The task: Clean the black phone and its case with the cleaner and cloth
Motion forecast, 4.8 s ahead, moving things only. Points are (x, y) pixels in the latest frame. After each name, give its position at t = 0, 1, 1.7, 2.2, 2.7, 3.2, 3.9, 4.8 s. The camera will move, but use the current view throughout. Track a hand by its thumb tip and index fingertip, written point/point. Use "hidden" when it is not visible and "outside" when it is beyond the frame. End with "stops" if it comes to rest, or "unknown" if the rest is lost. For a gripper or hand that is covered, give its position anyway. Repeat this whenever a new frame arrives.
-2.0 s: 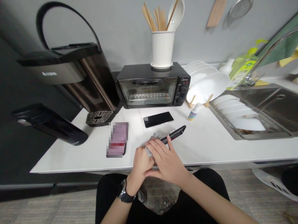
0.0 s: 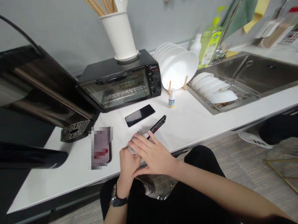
black phone case: (146, 136) (147, 135) (156, 129) (148, 134) (157, 126) (158, 124) (149, 134) (148, 135)
light grey cleaning cloth: (136, 141) (141, 136) (137, 142) (155, 124) (136, 146) (137, 138) (152, 121) (150, 127)
right hand: (130, 179)/(129, 143) (142, 146)/(141, 127) (133, 170)/(130, 144) (150, 135)/(153, 119) (136, 161)/(134, 137) (127, 163)/(134, 137) (139, 143)/(147, 122) (151, 126)/(151, 122)

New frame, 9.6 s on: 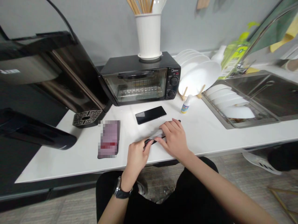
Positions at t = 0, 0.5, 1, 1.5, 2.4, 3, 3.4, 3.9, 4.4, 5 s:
black phone case: (156, 138) (170, 129) (160, 134) (156, 136) (158, 138) (160, 134) (171, 127) (154, 139) (159, 134) (158, 137)
light grey cleaning cloth: (159, 133) (140, 143) (166, 122) (157, 126) (164, 126) (163, 124) (166, 128) (156, 131) (166, 126) (165, 129)
left hand: (150, 141)/(151, 145) (144, 147)/(148, 146) (149, 143)/(156, 137) (150, 141)/(148, 149) (151, 142)/(156, 138) (151, 141)/(151, 146) (144, 147)/(146, 153) (150, 141)/(151, 145) (152, 140)/(153, 141) (151, 143)/(155, 140)
right hand: (152, 138)/(158, 133) (141, 138)/(140, 130) (170, 117)/(166, 120) (160, 122)/(160, 126) (165, 124)/(158, 125) (165, 120)/(162, 124) (139, 145)/(138, 140) (157, 126)/(154, 129) (167, 118)/(166, 124) (166, 122)/(164, 126)

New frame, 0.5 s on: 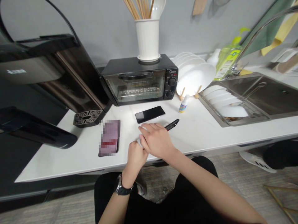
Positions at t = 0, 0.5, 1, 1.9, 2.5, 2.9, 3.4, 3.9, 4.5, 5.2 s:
black phone case: (168, 128) (159, 133) (155, 134) (157, 136) (159, 133) (170, 126) (154, 137) (158, 133) (157, 135) (149, 138)
light grey cleaning cloth: (140, 141) (165, 121) (156, 125) (163, 124) (162, 123) (165, 127) (155, 130) (165, 125) (163, 127) (154, 129)
left hand: (143, 145)/(147, 144) (149, 141)/(155, 136) (149, 139)/(147, 147) (151, 140)/(155, 136) (151, 139)/(151, 144) (144, 145)/(146, 151) (149, 140)/(151, 143) (151, 138)/(152, 139) (150, 141)/(155, 138) (148, 140)/(150, 144)
right hand: (141, 135)/(140, 129) (168, 116)/(165, 119) (159, 121)/(159, 125) (164, 122)/(157, 123) (164, 119)/(161, 123) (139, 142)/(138, 138) (156, 125)/(153, 128) (166, 117)/(165, 123) (164, 121)/(163, 124) (155, 126)/(150, 126)

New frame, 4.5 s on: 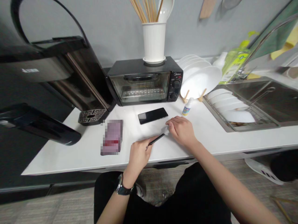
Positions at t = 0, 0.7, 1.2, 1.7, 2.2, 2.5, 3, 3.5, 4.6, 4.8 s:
black phone case: (159, 137) (151, 140) (153, 141) (152, 140) (153, 141) (177, 125) (180, 125) (176, 126) (151, 143) (155, 140)
light grey cleaning cloth: (166, 129) (156, 131) (155, 132) (153, 135) (158, 131) (151, 139) (147, 140) (147, 139) (158, 134) (160, 132)
left hand: (152, 142)/(157, 140) (150, 141)/(151, 145) (151, 142)/(154, 144) (152, 141)/(153, 143) (152, 141)/(153, 144) (150, 143)/(150, 149) (149, 146)/(150, 150) (148, 144)/(150, 150) (151, 143)/(152, 148) (153, 140)/(155, 142)
right hand: (167, 123)/(165, 126) (157, 128)/(153, 127) (157, 127)/(155, 130) (156, 127)/(152, 128) (159, 127)/(154, 128) (152, 136)/(148, 126) (150, 138)/(145, 124) (146, 138)/(144, 134) (162, 128)/(158, 128) (163, 123)/(159, 126)

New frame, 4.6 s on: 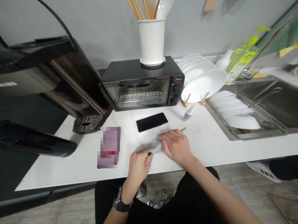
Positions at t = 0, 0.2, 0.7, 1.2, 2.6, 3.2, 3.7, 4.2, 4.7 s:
black phone case: (151, 152) (155, 149) (161, 148) (160, 146) (178, 134) (152, 150) (174, 136) (173, 136) (171, 138)
light grey cleaning cloth: (157, 146) (160, 143) (169, 138) (165, 140) (146, 156) (155, 146) (169, 141) stops
left hand: (150, 153)/(152, 158) (153, 150)/(155, 151) (151, 154)/(159, 148) (154, 150)/(156, 149) (148, 153)/(150, 157) (151, 152)/(153, 155) (148, 152)/(149, 157) (147, 154)/(150, 156) (147, 154)/(149, 159)
right hand: (162, 140)/(158, 138) (163, 134)/(159, 136) (171, 135)/(166, 136) (167, 130)/(161, 131) (147, 155)/(143, 144) (157, 142)/(155, 139) (144, 153)/(140, 146) (143, 154)/(141, 152) (142, 152)/(144, 153)

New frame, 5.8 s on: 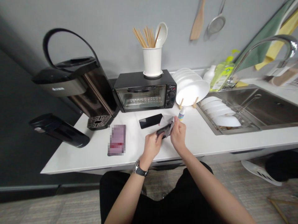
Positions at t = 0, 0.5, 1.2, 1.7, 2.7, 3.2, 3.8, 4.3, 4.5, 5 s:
black phone case: (164, 130) (165, 136) (163, 137) (164, 136) hidden hidden hidden hidden hidden (166, 135)
light grey cleaning cloth: (168, 121) (160, 129) (159, 128) (164, 128) (157, 134) (156, 137) (157, 131) (158, 132) (158, 134) (162, 130)
left hand: (162, 133)/(165, 134) (160, 134)/(162, 138) (159, 135)/(162, 140) (158, 136)/(161, 140) (155, 140)/(158, 144) (155, 141)/(157, 144) (156, 138)/(159, 140) (156, 136)/(159, 142) (155, 138)/(158, 143) (157, 139)/(160, 143)
right hand: (176, 117)/(174, 131) (159, 122)/(161, 125) (157, 123)/(160, 127) (163, 119)/(164, 127) (158, 127)/(160, 132) (155, 131)/(154, 132) (158, 125)/(159, 131) (158, 122)/(161, 130) (156, 130)/(157, 131) (158, 127)/(159, 128)

